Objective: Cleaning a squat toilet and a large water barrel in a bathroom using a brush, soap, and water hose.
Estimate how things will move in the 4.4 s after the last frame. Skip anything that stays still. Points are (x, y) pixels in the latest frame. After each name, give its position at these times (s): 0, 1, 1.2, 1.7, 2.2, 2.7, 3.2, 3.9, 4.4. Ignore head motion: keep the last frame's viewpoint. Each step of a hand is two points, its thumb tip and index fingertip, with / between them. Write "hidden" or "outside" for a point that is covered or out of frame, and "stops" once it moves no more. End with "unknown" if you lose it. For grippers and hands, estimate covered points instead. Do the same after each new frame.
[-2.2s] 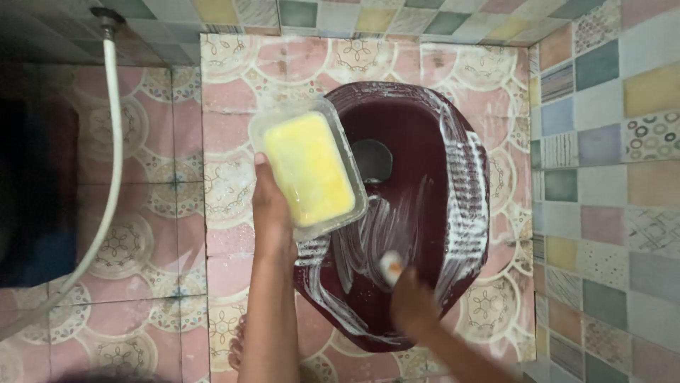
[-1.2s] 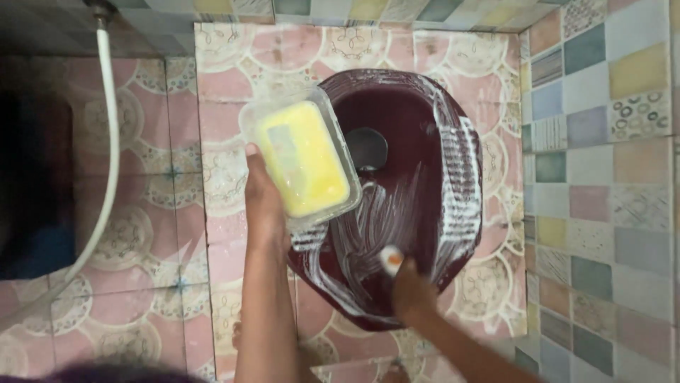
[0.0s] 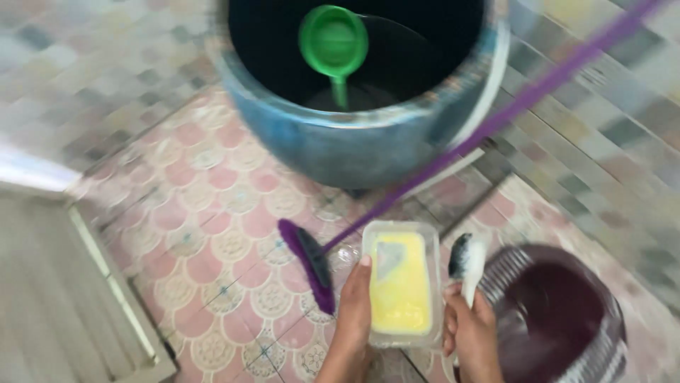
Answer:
clear plastic tub of yellow soap: (402, 283) (46, 221) (23, 186) (42, 73) outside outside (170, 16) (195, 86) (145, 59)
white scrub brush with orange dot: (471, 271) (144, 209) (107, 188) (116, 105) outside outside (198, 20) (277, 49) (211, 70)
left hand: (364, 260)/(386, 259) (100, 236)/(116, 220) (81, 217)/(85, 197) (83, 124)/(101, 118) outside (123, 6)/(147, 13) (178, 46)/(194, 56) (201, 102)/(208, 107) (183, 87)/(189, 77)
right hand: (452, 295)/(449, 294) (136, 228)/(158, 217) (100, 203)/(127, 195) (111, 120)/(134, 105) outside (130, 2)/outside (186, 28)/(209, 17) (279, 52)/(287, 56) (215, 57)/(225, 65)

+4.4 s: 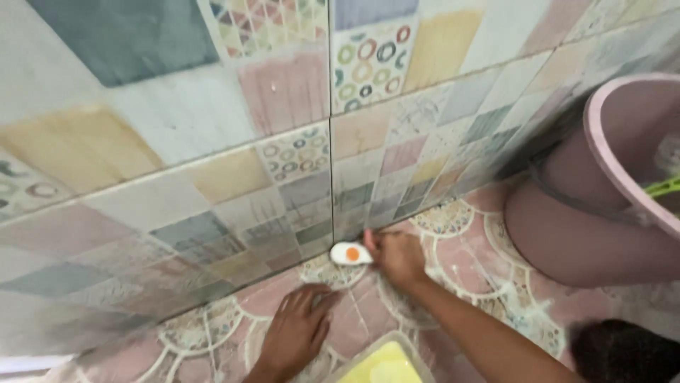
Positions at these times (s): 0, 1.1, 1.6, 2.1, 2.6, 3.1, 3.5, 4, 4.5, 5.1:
white scrub brush with orange dot: (356, 254) (263, 250) (315, 204) (362, 182) (381, 176) (425, 179) (401, 174) (413, 218) (491, 278) (495, 278)
left hand: (328, 319)/(337, 293) (223, 296)/(204, 268) (236, 292)/(211, 261) (226, 293)/(203, 265) (227, 288)/(210, 260) (224, 289)/(210, 259) (232, 289)/(218, 259) (242, 297)/(232, 265) (263, 297)/(253, 266) (269, 295)/(261, 263)
right hand: (370, 233)/(379, 241) (288, 224)/(285, 228) (335, 189)/(328, 191) (380, 171)/(380, 172) (389, 170)/(395, 176) (434, 182)/(443, 190) (404, 197)/(414, 198) (425, 232)/(435, 234) (502, 295)/(513, 310) (496, 292)/(501, 309)

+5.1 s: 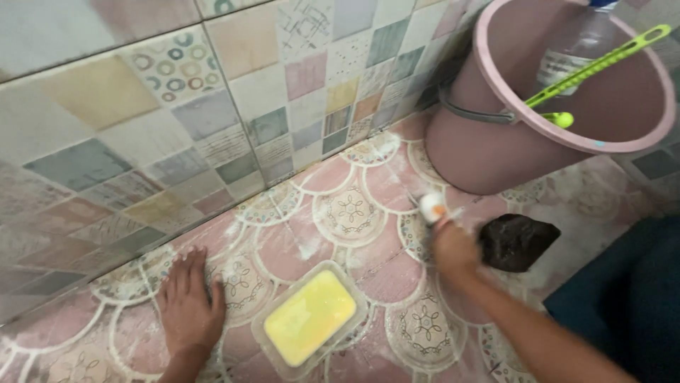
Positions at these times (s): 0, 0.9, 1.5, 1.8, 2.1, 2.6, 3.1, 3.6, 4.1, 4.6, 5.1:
clear plastic tub of yellow soap: (310, 316) (310, 316) (388, 374) outside outside outside outside outside hidden hidden hidden
white scrub brush with orange dot: (436, 212) (435, 312) outside outside outside outside outside outside hidden hidden hidden
left hand: (217, 279)/(199, 249) (299, 239)/(305, 230) (404, 324)/(417, 314) (359, 355)/(367, 332) outside/(359, 380) outside outside outside unknown
right hand: (438, 224)/(444, 238) (434, 312)/(424, 331) outside outside outside outside outside outside unknown

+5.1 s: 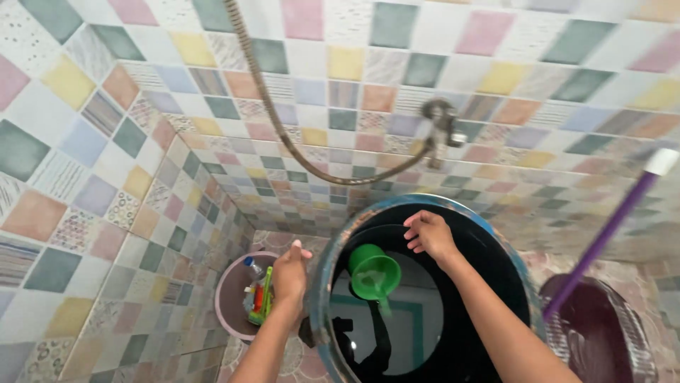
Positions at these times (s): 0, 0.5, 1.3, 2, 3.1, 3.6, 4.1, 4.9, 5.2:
spray nozzle on white hose: hidden hidden hidden (394, 210) outside outside outside outside outside
left hand: (299, 245)/(312, 258) (257, 222)/(263, 239) (259, 248)/(268, 245) (253, 176)/(267, 172) (200, 227)/(224, 214) (176, 213)/(178, 214) (192, 210)/(208, 197) (346, 235)/(359, 215) (382, 257)/(391, 234)
right hand: (414, 223)/(407, 225) (343, 209)/(347, 210) (331, 237)/(338, 232) (384, 234)/(364, 217) outside outside outside outside outside

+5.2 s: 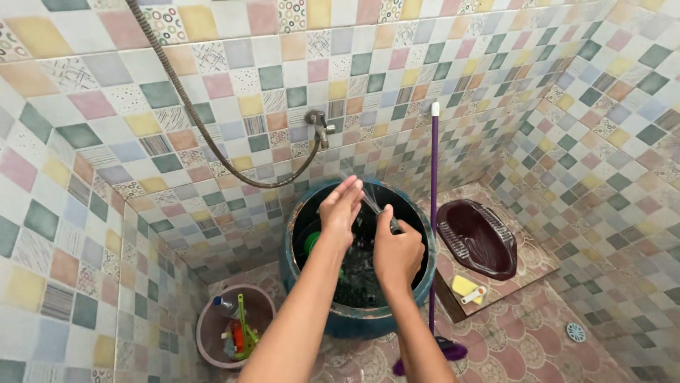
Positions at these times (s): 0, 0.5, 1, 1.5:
spray nozzle on white hose: (392, 224) (415, 213) (413, 220) (401, 213)
left hand: (355, 186)/(354, 178) (402, 234)/(411, 225) (407, 235)/(417, 243) (399, 230)/(410, 239)
right hand: (386, 207)/(397, 221) (413, 191)/(413, 206) (422, 165)/(423, 184) (406, 180)/(397, 179)

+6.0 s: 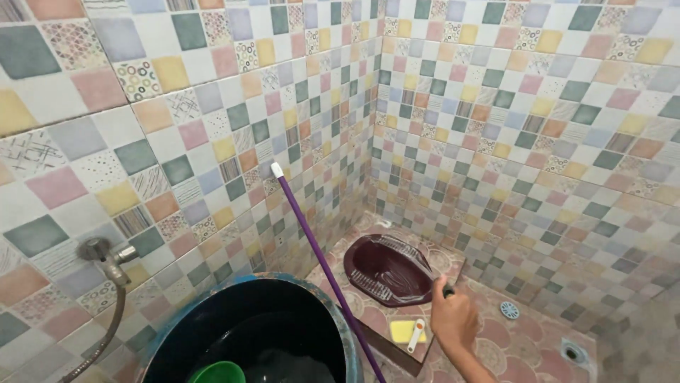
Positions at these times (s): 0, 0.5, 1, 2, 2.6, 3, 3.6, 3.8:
spray nozzle on white hose: (447, 290) (422, 288) (433, 274) (397, 243) (369, 243) (367, 237) stops
right hand: (439, 279)/(443, 298) (416, 267)/(416, 290) (424, 253)/(422, 277) (394, 238)/(391, 253) (368, 254)/(362, 256) (363, 243)/(359, 244) (358, 236)/(358, 237) (364, 237)/(364, 238)

